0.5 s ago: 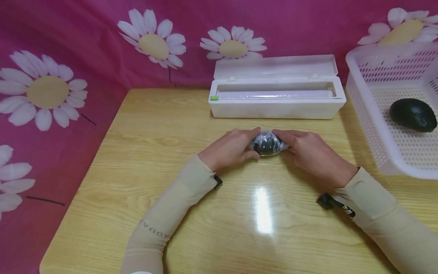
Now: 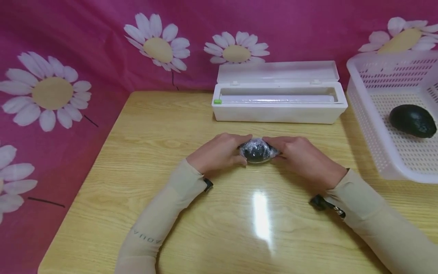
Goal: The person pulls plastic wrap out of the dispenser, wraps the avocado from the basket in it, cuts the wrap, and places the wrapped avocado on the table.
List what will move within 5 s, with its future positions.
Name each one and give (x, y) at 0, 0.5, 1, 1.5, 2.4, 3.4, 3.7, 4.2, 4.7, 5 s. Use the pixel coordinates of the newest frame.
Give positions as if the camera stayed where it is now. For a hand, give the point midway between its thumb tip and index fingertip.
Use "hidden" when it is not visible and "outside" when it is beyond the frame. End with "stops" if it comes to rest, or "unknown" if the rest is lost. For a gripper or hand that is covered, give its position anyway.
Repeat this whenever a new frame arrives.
plastic-wrapped avocado: (257, 151) (231, 150) (215, 146) (198, 143) (177, 137) (178, 144) (183, 144) stops
left hand: (252, 149) (230, 150) (217, 148) (203, 144) (184, 135) (186, 136) (187, 137) (193, 129) (208, 114) (223, 106)
right hand: (266, 148) (244, 148) (231, 147) (218, 144) (199, 137) (228, 136) (243, 138) (272, 126) (288, 110) (294, 101)

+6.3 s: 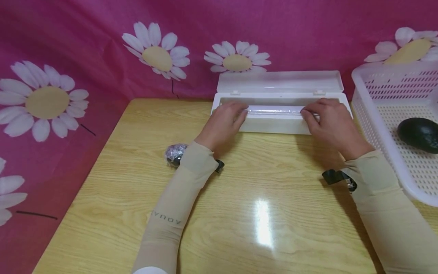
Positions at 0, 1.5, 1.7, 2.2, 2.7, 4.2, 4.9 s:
clear plastic wrap sheet: (275, 111) (278, 111) (278, 111) (279, 110) (280, 107) (286, 104) (292, 106)
left hand: (250, 112) (249, 110) (248, 109) (247, 108) (247, 105) stops
right hand: (302, 112) (309, 109) (310, 107) (311, 104) (314, 102) (329, 98) (343, 99)

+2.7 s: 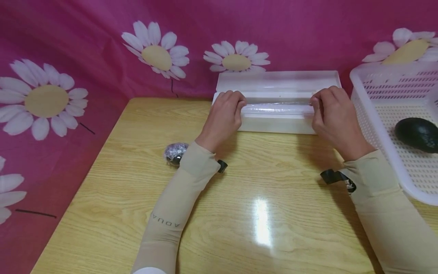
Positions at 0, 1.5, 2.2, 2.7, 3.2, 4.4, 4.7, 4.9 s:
clear plastic wrap sheet: (279, 107) (285, 103) (291, 105) (294, 110) (296, 114) (300, 130) (297, 147) (294, 154)
left hand: (246, 104) (246, 101) (246, 103) (247, 110) (246, 115) (244, 137) (247, 155) (248, 168)
right hand: (313, 102) (328, 97) (341, 99) (353, 101) (365, 101) (361, 135) (355, 160) (351, 173)

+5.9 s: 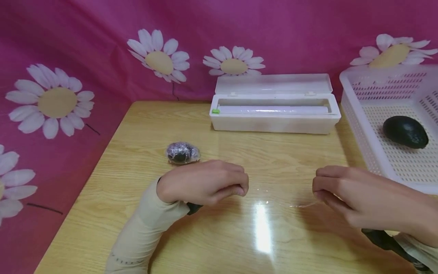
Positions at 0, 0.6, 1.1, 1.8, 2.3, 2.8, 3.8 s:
clear plastic wrap sheet: (279, 160) (277, 161) (276, 161) (277, 160) (276, 160) (275, 159) (270, 159)
left hand: (244, 191) (243, 197) (244, 199) (246, 197) (243, 201) (245, 197) (246, 164)
right hand: (318, 198) (312, 201) (306, 203) (299, 205) (303, 207) (294, 207) (287, 173)

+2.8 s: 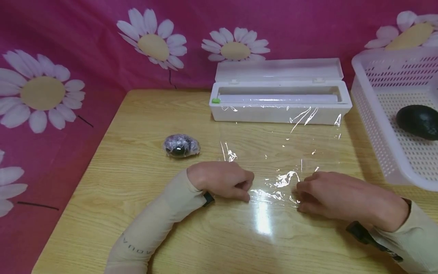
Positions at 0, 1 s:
left hand: (247, 194) (248, 158)
right hand: (299, 204) (292, 168)

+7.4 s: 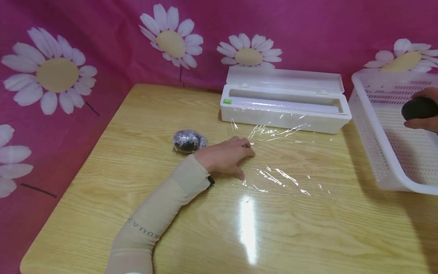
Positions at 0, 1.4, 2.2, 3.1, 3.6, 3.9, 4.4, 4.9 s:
bare dark green avocado: (420, 110) (382, 111) (329, 136) (294, 151) (284, 161) (281, 166) (281, 171) (280, 171)
right hand: (404, 111) (365, 109) (313, 136) (284, 152) (274, 161) (272, 167) (271, 173) (270, 172)

